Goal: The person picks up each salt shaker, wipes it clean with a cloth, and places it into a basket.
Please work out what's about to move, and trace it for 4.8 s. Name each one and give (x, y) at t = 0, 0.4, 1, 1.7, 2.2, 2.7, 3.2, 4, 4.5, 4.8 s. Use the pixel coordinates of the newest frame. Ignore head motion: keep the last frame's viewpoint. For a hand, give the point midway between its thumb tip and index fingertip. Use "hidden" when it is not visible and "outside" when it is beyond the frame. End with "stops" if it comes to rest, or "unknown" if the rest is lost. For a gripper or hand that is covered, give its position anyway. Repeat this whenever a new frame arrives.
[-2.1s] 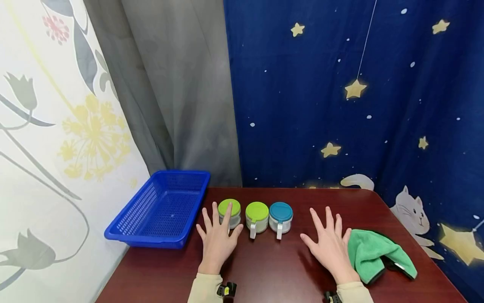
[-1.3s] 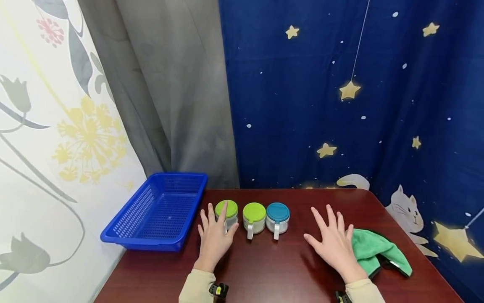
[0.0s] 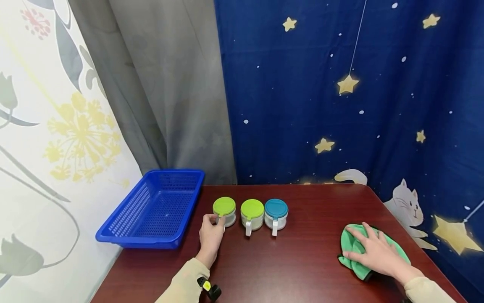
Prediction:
salt shaker with green lid: (225, 210) (224, 210) (225, 211) (228, 217) (232, 223) (237, 224) (242, 230) (250, 231) (248, 228) (245, 229)
green cleaning cloth: (367, 248) (366, 247) (361, 248) (340, 251) (301, 233) (254, 224) (257, 226) (269, 221) (265, 222) (260, 223)
left hand: (216, 217) (216, 218) (220, 220) (217, 222) (217, 229) (226, 231) (231, 237) (237, 240) stops
right hand: (342, 241) (340, 246) (334, 248) (319, 249) (292, 231) (250, 233) (249, 239) (267, 225) (259, 229) (253, 232)

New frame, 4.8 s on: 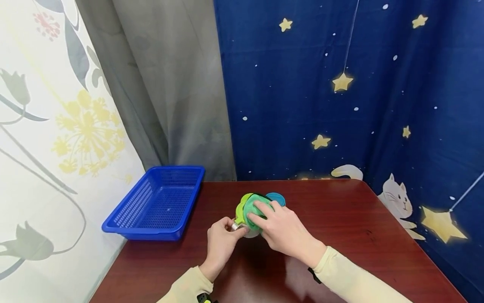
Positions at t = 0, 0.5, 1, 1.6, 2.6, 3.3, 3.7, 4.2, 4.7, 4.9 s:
salt shaker with green lid: (244, 219) (247, 219) (245, 219) (245, 224) (253, 227) (257, 228) (255, 220) (247, 217) (237, 202) (236, 198)
green cleaning cloth: (257, 210) (265, 207) (258, 210) (253, 214) (257, 211) (260, 210) (270, 210) (256, 203) (251, 198) (254, 201)
left hand: (239, 231) (237, 232) (238, 231) (242, 233) (247, 232) (249, 235) (244, 228) (237, 217) (230, 207) (227, 204)
right hand: (251, 222) (261, 214) (254, 217) (249, 220) (250, 215) (253, 214) (258, 203) (249, 207) (245, 215) (245, 221)

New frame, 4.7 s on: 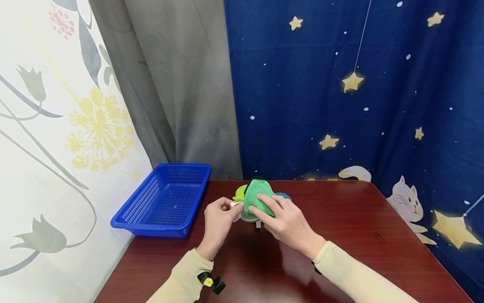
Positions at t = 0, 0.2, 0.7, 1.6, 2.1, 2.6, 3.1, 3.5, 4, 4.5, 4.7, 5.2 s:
salt shaker with green lid: (244, 201) (243, 197) (244, 193) (245, 202) (243, 202) (246, 209) (250, 211) (252, 210) (251, 211) (257, 218) (261, 220) (262, 222)
green cleaning cloth: (259, 198) (262, 200) (264, 202) (267, 208) (271, 216) (274, 211) (271, 209) (275, 223) (277, 214) (273, 197) (268, 195) (272, 205)
left hand: (237, 206) (234, 203) (232, 203) (232, 212) (228, 211) (229, 218) (234, 221) (235, 219) (234, 221) (240, 229) (243, 231) (245, 234)
right hand: (252, 215) (252, 221) (254, 220) (260, 212) (263, 222) (269, 206) (265, 205) (267, 212) (269, 209) (274, 199) (270, 204) (273, 207)

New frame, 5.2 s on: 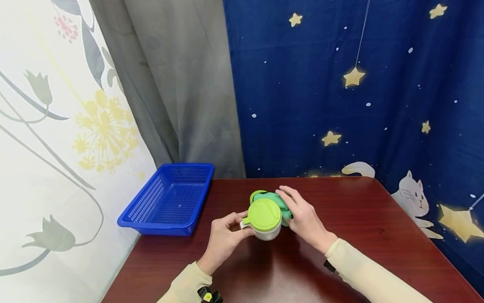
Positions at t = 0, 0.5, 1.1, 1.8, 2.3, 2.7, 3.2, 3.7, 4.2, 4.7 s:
salt shaker with green lid: (265, 219) (270, 223) (272, 222) (268, 218) (257, 205) (247, 197) (218, 164) (189, 160) (178, 165) (174, 177)
green cleaning cloth: (275, 202) (274, 195) (265, 199) (272, 197) (279, 194) (277, 197) (287, 198) (310, 197) (328, 199) (331, 204)
left hand: (248, 231) (250, 236) (252, 236) (250, 231) (241, 217) (234, 209) (206, 174) (180, 165) (168, 171) (167, 181)
right hand: (275, 204) (276, 196) (271, 202) (277, 202) (281, 203) (273, 211) (287, 205) (312, 201) (329, 202) (331, 207)

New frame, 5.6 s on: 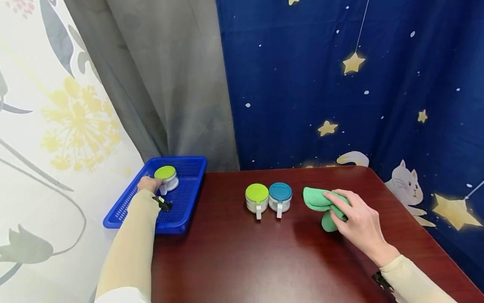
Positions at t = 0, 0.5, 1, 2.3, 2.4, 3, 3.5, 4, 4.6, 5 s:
salt shaker with green lid: (256, 197) (256, 197) (256, 197) (267, 201) (266, 201) (268, 206) (273, 204) (270, 201) (273, 197) (275, 201)
green cleaning cloth: (324, 203) (324, 206) (319, 204) (311, 201) (310, 201) (300, 205) (281, 205) (274, 195) (275, 203) (276, 200)
left hand: (152, 184) (154, 176) (179, 165) (256, 204) (257, 205) (253, 210) (255, 207) (251, 200) (241, 196) (248, 201)
right hand: (326, 204) (325, 205) (318, 197) (310, 188) (308, 188) (298, 194) (279, 198) (268, 199) (268, 214) (274, 205)

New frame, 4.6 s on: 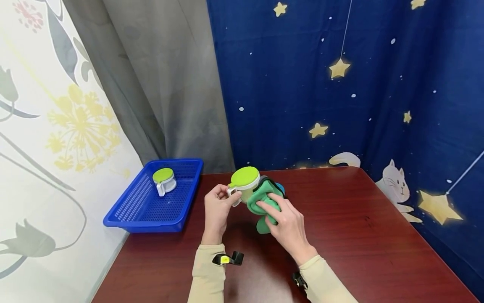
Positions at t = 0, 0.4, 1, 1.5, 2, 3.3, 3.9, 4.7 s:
salt shaker with green lid: (246, 183) (246, 186) (248, 189) (247, 188) (258, 195) (256, 195) (259, 201) (256, 200)
green cleaning cloth: (265, 199) (264, 196) (266, 187) (270, 196) (278, 189) (278, 196) (277, 193) (280, 213)
left hand: (232, 193) (239, 198) (235, 199) (231, 200) (241, 205) stops
right hand: (257, 210) (263, 201) (270, 190) (271, 197) (278, 187) (277, 193) (272, 183) (270, 194)

